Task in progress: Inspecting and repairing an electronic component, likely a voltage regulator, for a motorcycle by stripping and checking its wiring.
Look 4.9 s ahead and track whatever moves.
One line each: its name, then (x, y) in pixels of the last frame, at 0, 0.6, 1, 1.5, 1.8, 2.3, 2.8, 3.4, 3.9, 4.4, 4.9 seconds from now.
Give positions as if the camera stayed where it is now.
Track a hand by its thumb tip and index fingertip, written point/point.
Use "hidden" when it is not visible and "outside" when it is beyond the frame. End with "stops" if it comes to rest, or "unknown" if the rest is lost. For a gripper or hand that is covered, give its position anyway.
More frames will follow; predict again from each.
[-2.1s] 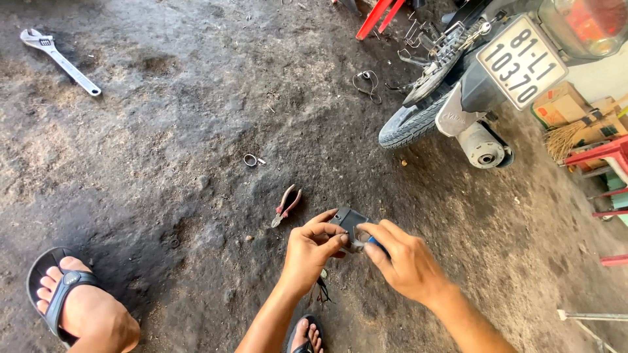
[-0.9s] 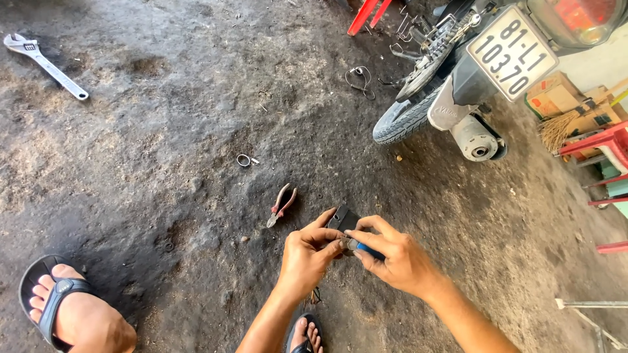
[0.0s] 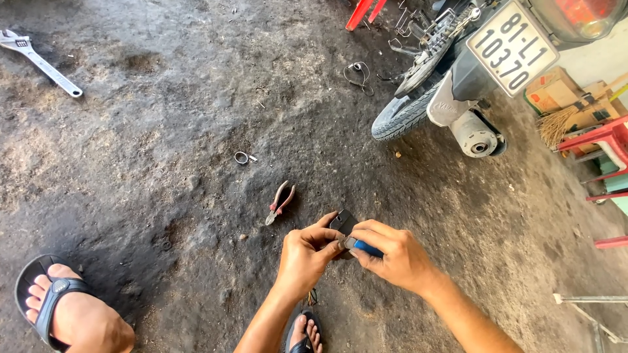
black finned voltage regulator with wire lead: (344, 227) (346, 229) (356, 245) (356, 252) (357, 252) (360, 251) (355, 247) (367, 243) (354, 212) (322, 228) (291, 216)
blue utility knife: (369, 249) (370, 249) (383, 239) (383, 254) (381, 256) (382, 257) (391, 240) (401, 222) (388, 267) (373, 246) (353, 265)
left hand: (342, 244)/(344, 238) (341, 246)/(343, 240) (350, 252)/(351, 248) (346, 248)/(351, 249) (346, 250)/(351, 251) (346, 251)/(351, 253) (346, 249)/(350, 250) (347, 247)/(350, 249) (347, 239)/(344, 227) (311, 217)/(321, 210) (283, 209)/(284, 191)
right hand: (355, 252)/(354, 232) (355, 252)/(357, 235) (368, 239)/(369, 222) (367, 260)/(357, 232) (365, 265)/(353, 235) (366, 267)/(351, 240) (362, 249)/(351, 229) (381, 218)/(385, 210) (362, 225)/(359, 219) (342, 217)/(338, 207) (339, 257)/(341, 252)

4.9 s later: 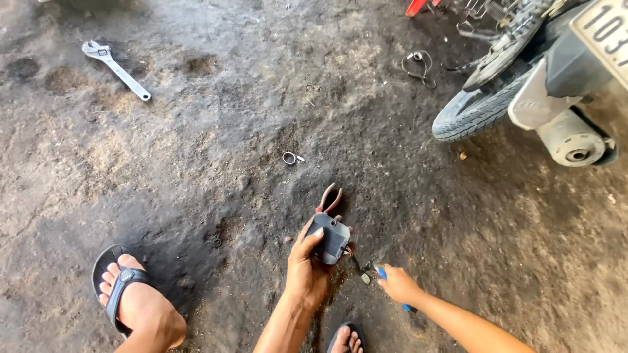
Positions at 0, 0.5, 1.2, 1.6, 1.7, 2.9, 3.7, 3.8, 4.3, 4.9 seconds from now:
black finned voltage regulator with wire lead: (329, 239) (323, 239) (331, 245) (335, 247) (335, 247) (334, 249) (337, 256) (337, 255) (357, 263) (364, 274)
blue utility knife: (394, 289) (362, 317) stops
left hand: (321, 232)/(324, 211) (313, 231)/(312, 208) (322, 243)/(318, 216) (327, 246)/(322, 218) (328, 246)/(322, 218) (327, 247)/(320, 221) (328, 256)/(322, 225) (324, 253)/(322, 222) (346, 256)/(354, 229) (351, 266)/(363, 236)
right hand: (379, 278)/(382, 273) (364, 243)/(359, 232) (355, 259)/(360, 251) (360, 265)/(367, 256) (360, 265)/(367, 257) (361, 257)/(363, 248) (364, 265)/(363, 265) (372, 266)/(365, 264) (393, 284)/(389, 284) (397, 300)/(391, 300)

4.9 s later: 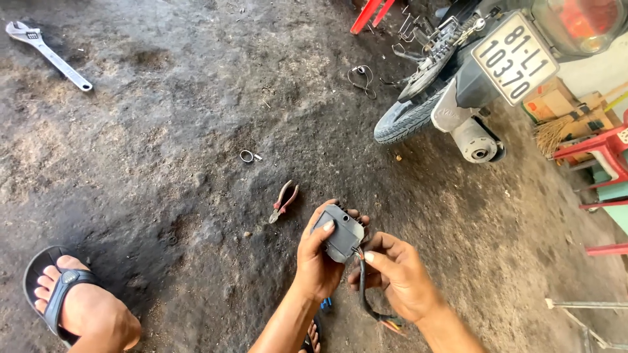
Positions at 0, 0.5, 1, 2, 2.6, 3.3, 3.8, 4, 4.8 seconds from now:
left hand: (330, 224)/(336, 201) (331, 228)/(327, 205) (332, 231)/(325, 205) (331, 236)/(326, 210) (352, 257)/(343, 217) (355, 262)/(342, 222) (353, 245)/(327, 216) (352, 244)/(330, 212) (355, 241)/(336, 210)
right hand: (368, 252)/(363, 254) (370, 248)/(369, 248) (367, 248)/(363, 252) (365, 258)/(360, 254) (369, 255)/(363, 259) (364, 258)/(363, 260) (360, 247)/(363, 243) (363, 247)/(365, 243) (367, 246)/(368, 242)

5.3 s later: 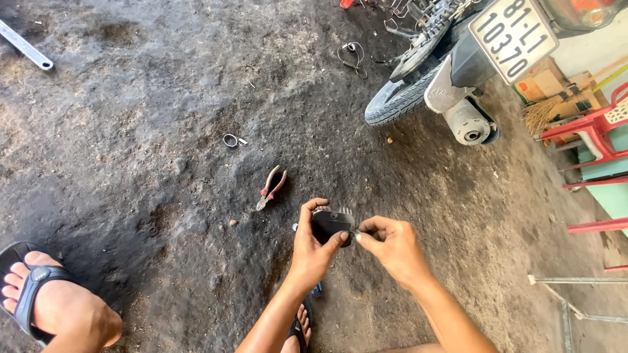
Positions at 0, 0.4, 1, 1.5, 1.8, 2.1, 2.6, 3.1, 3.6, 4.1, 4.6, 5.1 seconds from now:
black finned voltage regulator with wire lead: (333, 227) (330, 226) (332, 225) (331, 225) (330, 226) (329, 223) (335, 221) (334, 219) (330, 222) (345, 233) (369, 243) (379, 265)
left hand: (348, 236)/(329, 203) (348, 231)/(322, 207) (345, 231)/(325, 208) (348, 231)/(327, 206) (348, 231)/(327, 206) (344, 230)/(327, 204) (345, 225)/(331, 195) (346, 223)/(328, 192) (343, 230)/(324, 193) (348, 232)/(333, 217) (350, 229)/(347, 231) (366, 245)/(363, 245)
right hand: (359, 238)/(359, 235) (358, 227)/(357, 225) (359, 228)/(359, 226) (356, 233)/(354, 228) (355, 235)/(352, 229) (350, 235)/(349, 232) (364, 238)/(361, 235) (359, 239)/(359, 237) (360, 232)/(361, 226) (371, 222)/(370, 216) (370, 238)/(367, 214) (370, 272)/(374, 217)

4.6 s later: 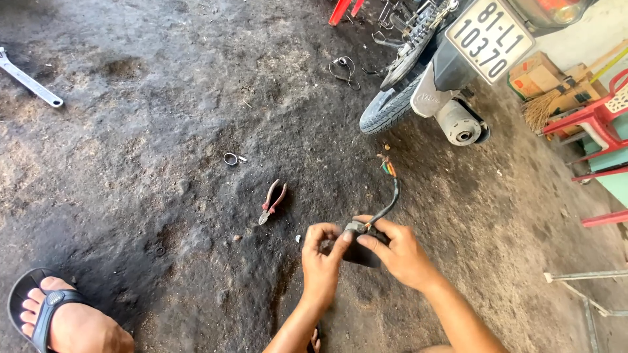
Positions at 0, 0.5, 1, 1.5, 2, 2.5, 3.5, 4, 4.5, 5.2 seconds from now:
black finned voltage regulator with wire lead: (361, 246) (372, 267) (377, 252) (376, 253) (375, 251) (374, 259) stops
left hand: (341, 234)/(340, 236) (357, 248)/(356, 249) (351, 241)/(352, 244) (349, 243)/(350, 243) (345, 238)/(347, 239) (346, 251)/(345, 255) (341, 245)/(340, 249) (341, 243)/(339, 248) (342, 248)/(341, 252) (345, 250)/(345, 254)
right hand: (361, 241)/(357, 219) (362, 274)/(364, 220) (371, 244)/(366, 229) (369, 243)/(364, 228) (366, 243)/(365, 225) (362, 251)/(363, 230) (356, 246)/(360, 228) stops

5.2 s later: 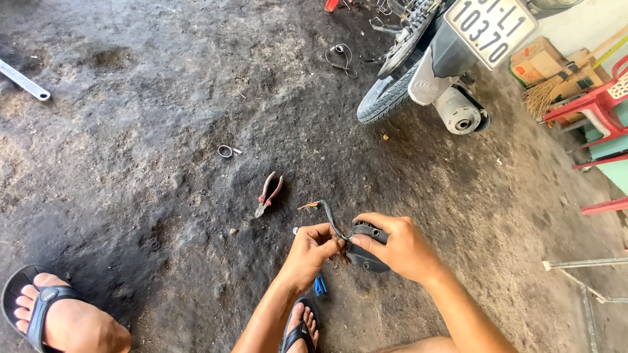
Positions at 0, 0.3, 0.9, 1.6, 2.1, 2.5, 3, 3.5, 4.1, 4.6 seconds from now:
black finned voltage regulator with wire lead: (369, 248) (367, 248) (342, 245) (354, 263) (352, 262) (343, 262) (342, 261) (346, 265) (339, 262) (334, 258)
left hand: (342, 242)/(343, 246) (341, 242)/(342, 245) (337, 230)/(338, 226) (359, 250)/(355, 243) (356, 255)/(351, 248) (343, 244)/(342, 243) (338, 243)/(338, 239) (340, 242)/(343, 242) (337, 244)/(334, 242) (311, 222)/(315, 213)
right hand: (354, 240)/(359, 220) (351, 239)/(357, 221) (352, 218)/(352, 217) (349, 212)/(352, 211) (375, 194)/(369, 205) (360, 220)/(355, 220) (361, 214)/(354, 210) (348, 227)/(345, 226) (345, 240)/(347, 235) (344, 238)/(342, 237)

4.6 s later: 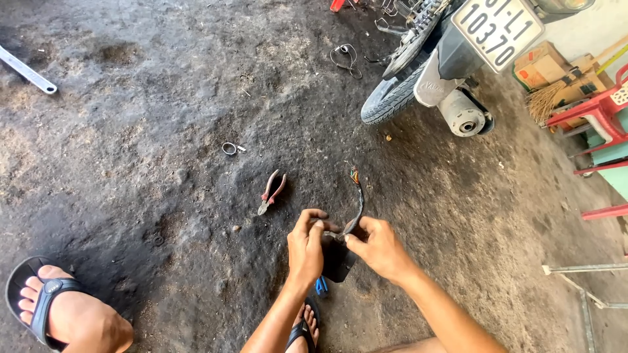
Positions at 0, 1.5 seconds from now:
black finned voltage regulator with wire lead: (337, 258) (332, 240)
left hand: (314, 221)/(319, 213) (345, 246)/(334, 225)

